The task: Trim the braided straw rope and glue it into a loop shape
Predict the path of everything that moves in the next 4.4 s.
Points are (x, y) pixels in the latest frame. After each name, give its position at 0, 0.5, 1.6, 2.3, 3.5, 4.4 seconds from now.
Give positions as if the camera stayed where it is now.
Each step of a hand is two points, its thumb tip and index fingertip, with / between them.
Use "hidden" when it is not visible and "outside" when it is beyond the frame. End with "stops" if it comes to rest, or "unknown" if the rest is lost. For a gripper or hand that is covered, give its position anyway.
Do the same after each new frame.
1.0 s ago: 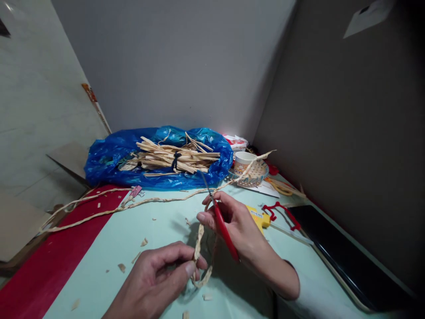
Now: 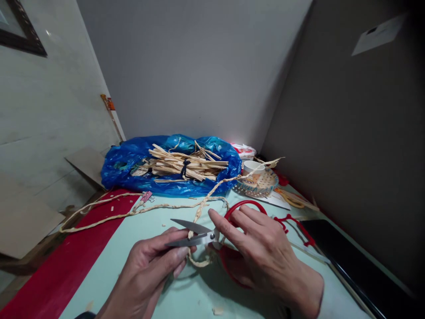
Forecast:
red-handled scissors: (214, 237) (216, 235) (209, 242) (241, 216) (243, 217) (215, 236)
braided straw rope: (191, 233) (191, 233) (189, 229) (209, 243) (209, 248) (182, 227)
left hand: (195, 242)/(199, 230) (196, 241)/(199, 233) (188, 238)/(191, 228) (200, 247)/(203, 263) (211, 263)/(208, 273) (186, 235)/(183, 240)
right hand: (226, 240)/(211, 216) (231, 244)/(214, 224) (222, 238)/(211, 229) (217, 220)/(229, 208) (220, 233)/(225, 216) (226, 260)/(219, 245)

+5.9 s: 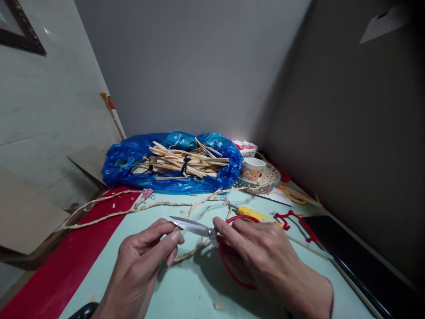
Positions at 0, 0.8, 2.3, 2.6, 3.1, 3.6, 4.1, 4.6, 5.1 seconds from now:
red-handled scissors: (213, 234) (214, 232) (256, 200) (248, 209) (260, 203) (260, 205) (250, 213) (242, 212) (214, 229)
braided straw rope: (183, 222) (181, 220) (196, 225) (198, 233) (205, 231) (213, 241) (213, 244) (206, 238) (184, 228)
left hand: (185, 233)/(184, 234) (182, 228)/(179, 216) (187, 231)/(186, 225) (188, 247)/(190, 250) (192, 239)/(205, 245) (206, 252)/(208, 256) (206, 253)/(208, 250) (203, 246)/(205, 250) (188, 229)/(186, 231)
right hand: (228, 239)/(214, 224) (221, 252)/(220, 241) (237, 198)/(243, 193) (231, 205)/(237, 199) (235, 203)/(245, 193) (233, 208)/(245, 193) (227, 214)/(235, 201) (228, 212)/(230, 201) (223, 243)/(219, 237)

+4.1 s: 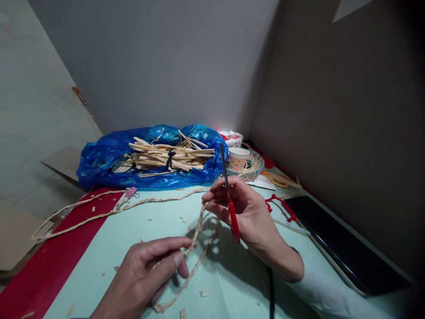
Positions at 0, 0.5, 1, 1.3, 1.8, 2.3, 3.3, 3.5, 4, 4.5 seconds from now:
red-handled scissors: (230, 202) (224, 201) (197, 222) (198, 225) (198, 227) (221, 209) (232, 199) (226, 201) (212, 209) (213, 212)
braided straw rope: (195, 237) (188, 232) (166, 224) (170, 221) (174, 227) (178, 220) (194, 236) (194, 238) (167, 217) (165, 217)
left hand: (189, 247)/(194, 243) (184, 240)/(189, 243) (170, 225)/(168, 227) (171, 229)/(172, 222) (178, 237)/(178, 250) (173, 232)/(178, 227) (196, 248)/(192, 254) (192, 245)/(191, 255) (167, 224)/(167, 216) (168, 225)/(166, 216)
right hand: (207, 205)/(215, 191) (209, 203)/(211, 192) (207, 234)/(202, 229) (209, 239)/(203, 226) (212, 224)/(199, 211) (211, 208)/(209, 207) (202, 208)/(217, 199) (200, 210)/(213, 202) (224, 217)/(214, 210) (226, 215)/(216, 209)

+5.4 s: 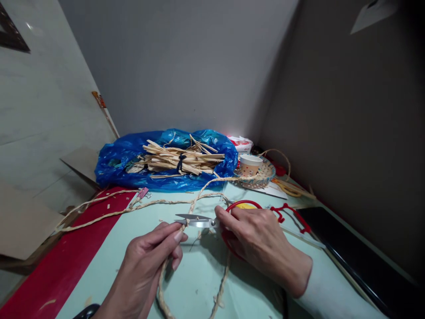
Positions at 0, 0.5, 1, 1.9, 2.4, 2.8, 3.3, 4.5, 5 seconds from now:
red-handled scissors: (214, 222) (215, 225) (214, 225) (215, 222) (238, 207) (239, 204) (239, 208) (220, 221) (215, 232)
braided straw rope: (184, 225) (184, 225) (184, 226) (186, 226) (205, 238) (204, 239) (206, 240) (186, 229) (188, 229)
left hand: (186, 232)/(187, 235) (185, 231)/(187, 226) (188, 231)/(188, 232) (187, 231)/(188, 227) (205, 250)/(206, 241) (201, 249)/(203, 253) (205, 249)/(203, 259) (189, 233)/(189, 230) (192, 239)/(194, 226)
right hand: (228, 221)/(219, 217) (228, 223)/(217, 216) (226, 228)/(217, 217) (230, 223)/(220, 218) (211, 215)/(221, 206) (214, 214)/(224, 204) (212, 219)/(224, 206) (222, 237)/(229, 231) (229, 244)/(220, 235)

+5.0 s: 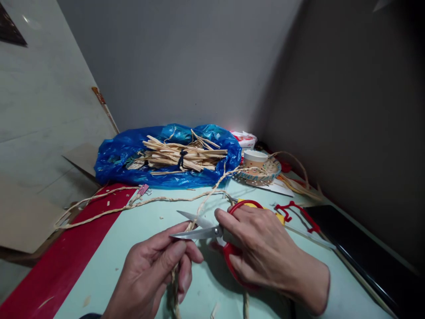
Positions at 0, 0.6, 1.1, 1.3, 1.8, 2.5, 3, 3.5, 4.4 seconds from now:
red-handled scissors: (218, 231) (215, 232) (246, 206) (241, 209) (234, 222) (248, 201) (252, 204) (245, 208) (227, 221)
braided straw rope: (189, 228) (186, 233) (206, 237) (207, 240) (203, 243) (208, 231) (206, 233) (206, 235) (200, 235)
left hand: (194, 239)/(195, 225) (197, 238)/(200, 248) (203, 247)/(205, 244) (203, 244)/(211, 250) (208, 254)/(195, 274) (201, 249)/(190, 274) (191, 249)/(186, 269) (194, 245)/(192, 273) (201, 240)/(200, 250)
right hand: (232, 244)/(223, 234) (229, 237)/(222, 238) (222, 204)/(221, 198) (215, 214)/(217, 206) (205, 236)/(204, 215) (223, 207)/(221, 192) (224, 209)/(226, 207) (218, 213)/(219, 205) (203, 235)/(218, 232)

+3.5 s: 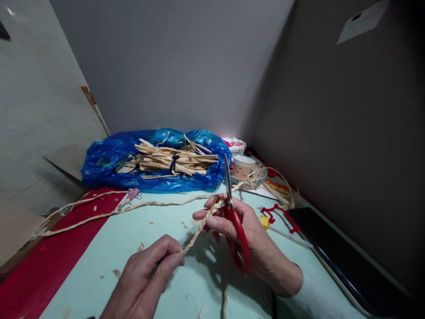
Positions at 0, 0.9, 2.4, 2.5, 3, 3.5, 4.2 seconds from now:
red-handled scissors: (230, 211) (215, 224) (212, 226) (210, 229) (204, 233) (232, 208) (231, 204)
braided straw rope: (195, 237) (189, 238) (170, 226) (173, 229) (176, 224) (188, 233) (187, 231)
left hand: (183, 248)/(180, 275) (189, 243)/(188, 253) (170, 230)/(170, 243) (172, 232)/(175, 243) (181, 242)/(180, 251) (185, 242)/(182, 263) (183, 243)/(181, 248)
right hand: (205, 216)/(207, 208) (192, 237)/(206, 235) (226, 228)/(212, 215) (224, 232)/(210, 217) (217, 232)/(212, 239) (211, 204)/(212, 198) (211, 209)/(214, 209)

